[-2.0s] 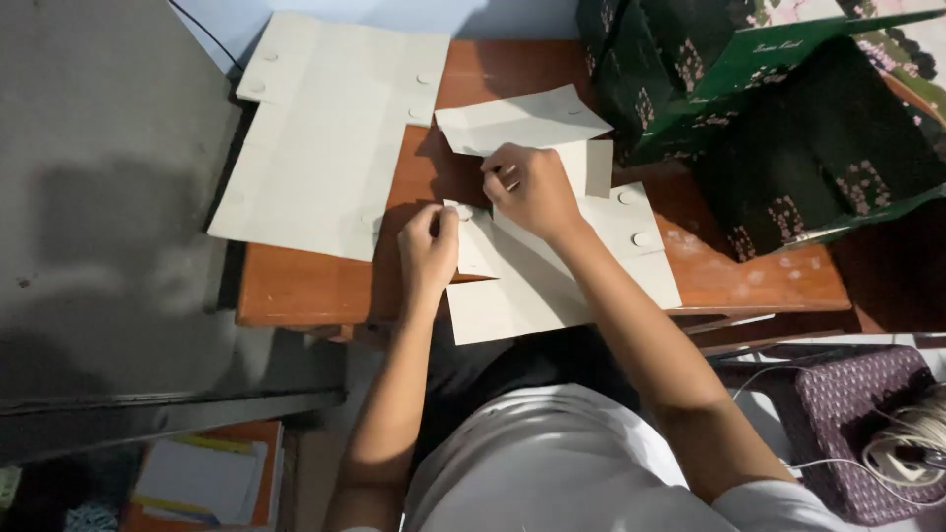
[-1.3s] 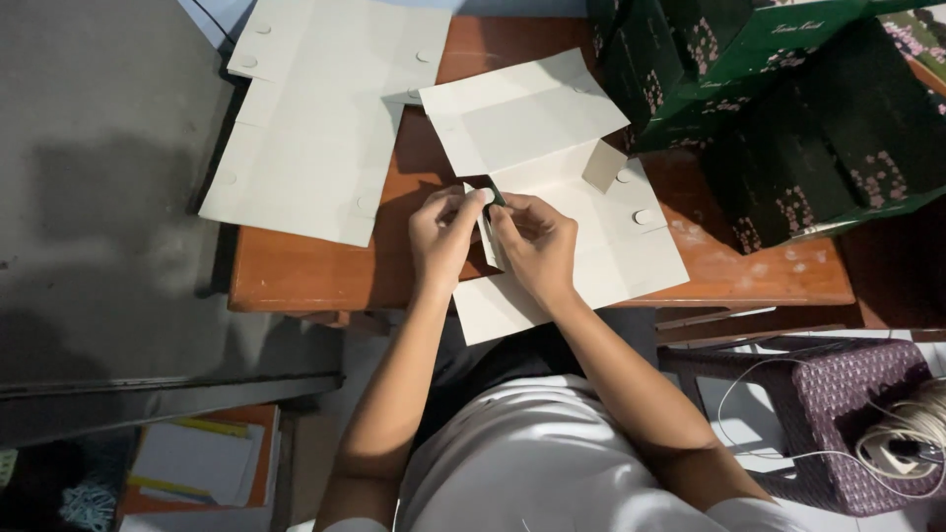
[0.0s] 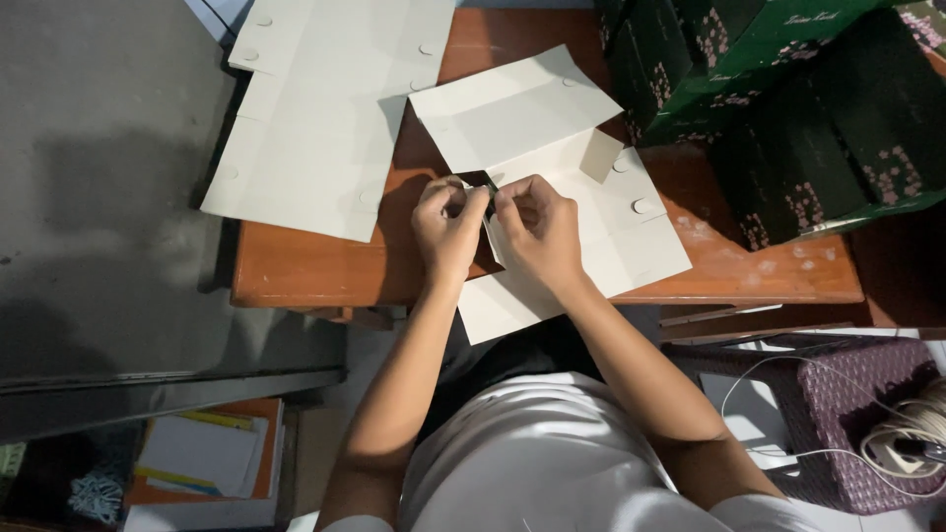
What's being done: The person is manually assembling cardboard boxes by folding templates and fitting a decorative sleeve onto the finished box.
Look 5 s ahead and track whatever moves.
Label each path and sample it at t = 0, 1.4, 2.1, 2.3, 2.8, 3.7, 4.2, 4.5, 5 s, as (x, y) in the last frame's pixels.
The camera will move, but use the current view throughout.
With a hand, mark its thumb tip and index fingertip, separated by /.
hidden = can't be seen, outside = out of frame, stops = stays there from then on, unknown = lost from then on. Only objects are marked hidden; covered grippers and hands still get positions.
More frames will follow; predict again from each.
left hand: (485, 194)/(473, 216) (488, 193)/(482, 202) (477, 189)/(475, 195) (483, 187)/(481, 192) (467, 192)/(466, 172) (483, 207)/(487, 202) (494, 216)/(483, 207) (486, 226)/(473, 215) (531, 198)/(530, 157)
right hand: (501, 196)/(498, 200) (505, 199)/(507, 205) (505, 179)/(493, 180) (494, 173)/(489, 175) (499, 175)/(489, 187) (500, 201)/(494, 211) (500, 215)/(492, 221) (611, 173)/(640, 122) (610, 167)/(617, 144)

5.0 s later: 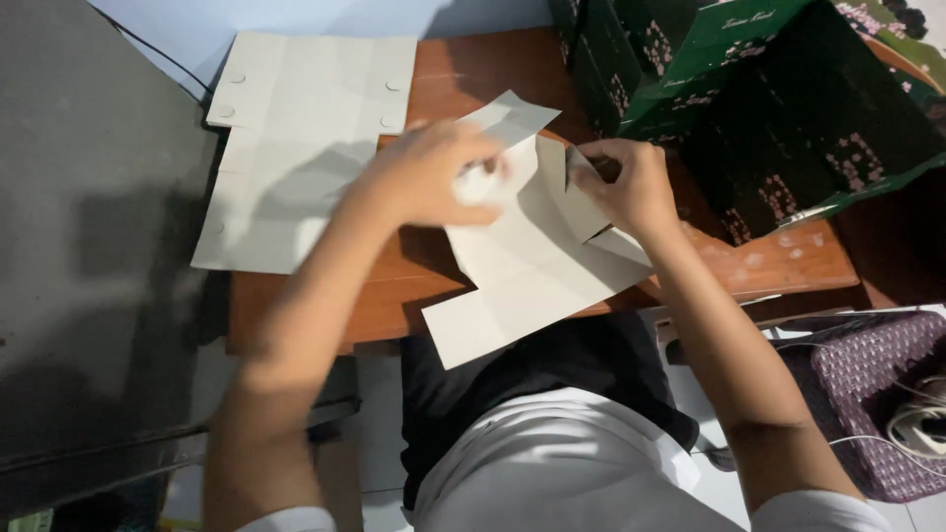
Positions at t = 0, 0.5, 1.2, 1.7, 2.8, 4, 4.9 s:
folding cardboard box, white inside and green outside: (525, 222) (509, 213) (486, 190) stops
left hand: (496, 218)/(491, 179) (536, 191)/(549, 176) (546, 182)/(545, 167) (545, 192)/(539, 172) (543, 194)/(545, 178) (544, 194)/(545, 178) (546, 290)/(549, 229)
right hand: (574, 178)/(578, 155) (570, 178)/(569, 161) (570, 176)/(566, 160) (567, 182)/(563, 167) (557, 173)/(550, 198) (555, 197)/(542, 172) (564, 285)/(564, 229)

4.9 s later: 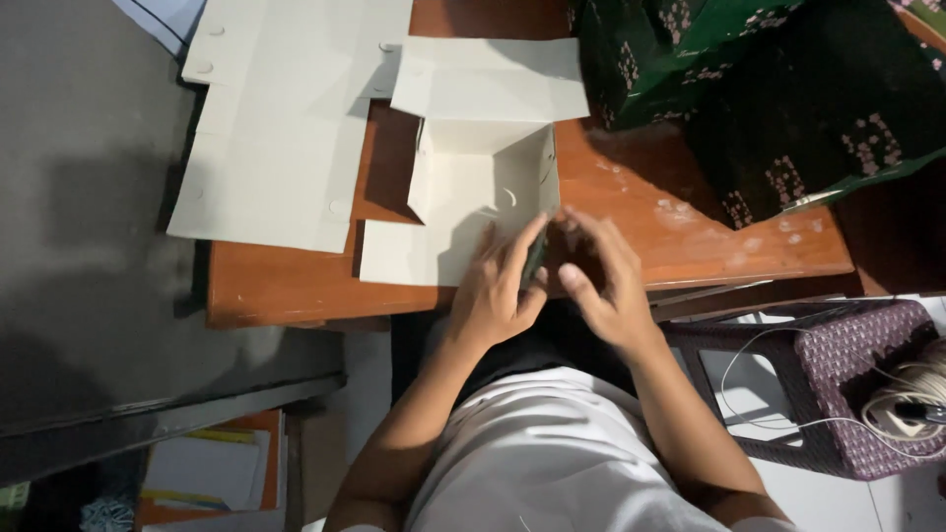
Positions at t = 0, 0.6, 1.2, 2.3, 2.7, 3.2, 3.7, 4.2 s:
folding cardboard box, white inside and green outside: (482, 166) (486, 169) (487, 160) (490, 134) (494, 134) (487, 138) (489, 118) (492, 104)
left hand: (545, 271)/(551, 208) (445, 242)/(376, 211) (424, 235)/(419, 242) (425, 139)/(408, 136) (419, 167)/(412, 108) (447, 201)/(431, 167) (465, 127)/(438, 144) (429, 115)/(433, 92)
right hand: (564, 267)/(566, 209) (533, 265)/(550, 203) (561, 240)/(548, 206) (521, 225)/(538, 169) (553, 212)/(567, 159) (560, 208)/(565, 203) (574, 139)/(586, 77) (567, 131)/(560, 74)

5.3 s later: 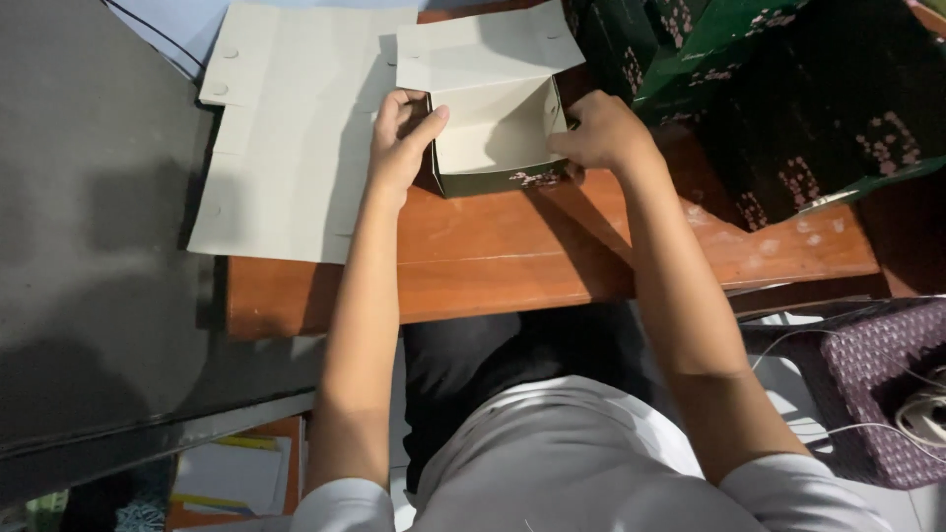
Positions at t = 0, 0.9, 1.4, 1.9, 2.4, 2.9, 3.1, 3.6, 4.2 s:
left hand: (441, 111)/(426, 102) (554, 183)/(530, 160) (555, 174)/(547, 152) (554, 168)/(543, 156) (544, 166)/(543, 156) (554, 172)/(543, 151) (550, 167)/(540, 150) (546, 169)/(535, 166) (549, 170)/(536, 169)
right hand: (560, 148)/(559, 161) (544, 103)/(542, 88) (558, 143)/(562, 167) (543, 156)/(551, 162) (568, 142)/(556, 155) (567, 149)/(557, 161) (564, 155)/(553, 163) (557, 151)/(553, 157) (560, 151)/(557, 166)

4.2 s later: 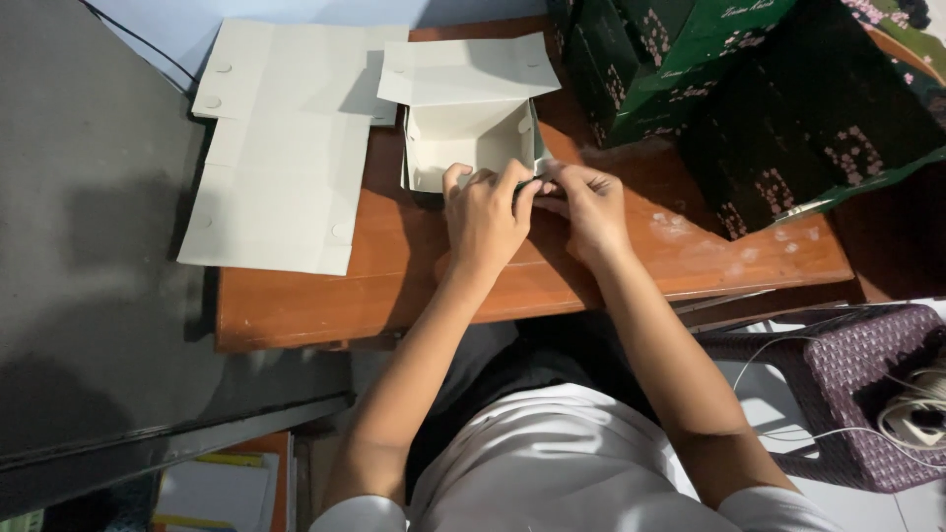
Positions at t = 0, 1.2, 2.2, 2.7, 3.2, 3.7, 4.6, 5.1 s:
folding cardboard box, white inside and green outside: (470, 130) (465, 137) (464, 135) (469, 132) (473, 137) (483, 146) (508, 150) (505, 149)
left hand: (538, 183)/(526, 182) (535, 202)/(535, 175) (521, 193)/(516, 196) (515, 194)/(515, 197) (510, 193)/(512, 201) (555, 218)/(516, 189) (471, 210)/(452, 142) (434, 199)/(441, 204)
right hand: (548, 164)/(546, 179) (540, 167)/(535, 181) (546, 179)/(532, 147) (523, 182)/(525, 180) (518, 183)/(531, 182) (541, 192)/(547, 184) (487, 221)/(463, 211) (464, 223)/(457, 203)

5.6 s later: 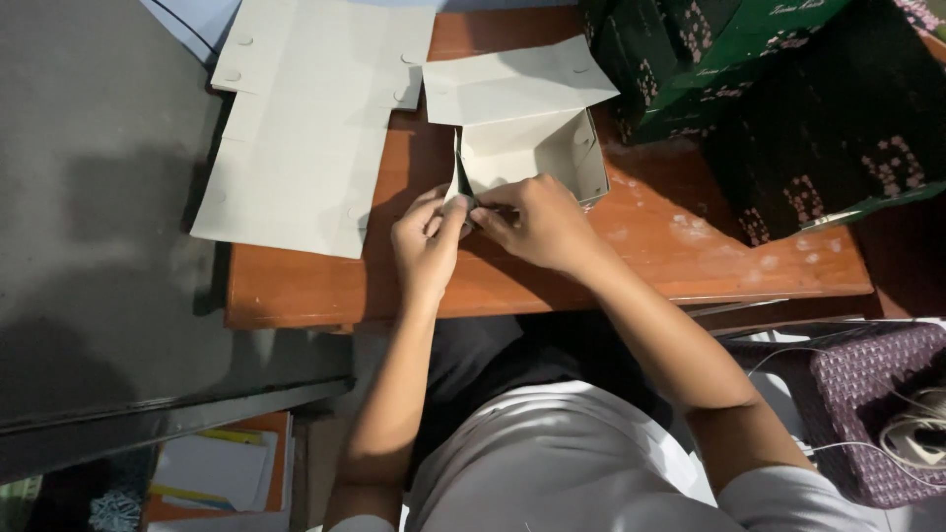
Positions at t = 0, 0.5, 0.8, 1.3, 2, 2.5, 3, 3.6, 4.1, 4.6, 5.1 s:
left hand: (460, 199)/(463, 199) (467, 196)/(471, 209) (473, 200)/(470, 211) (473, 199)/(474, 219) (484, 212)/(483, 231) (481, 220)/(477, 250) (497, 234)/(474, 224) (490, 232)/(494, 229) (498, 236)/(498, 233) (485, 242)/(473, 237) (484, 234)/(462, 240)
right hand: (482, 218)/(476, 205) (502, 218)/(490, 212) (506, 229)/(502, 227) (503, 232)/(496, 221) (502, 233)/(506, 232) (504, 241)/(505, 239) (517, 239)/(519, 228) (506, 236)/(505, 223) (511, 245)/(516, 235) (506, 250)/(513, 246) (505, 250)/(514, 245)

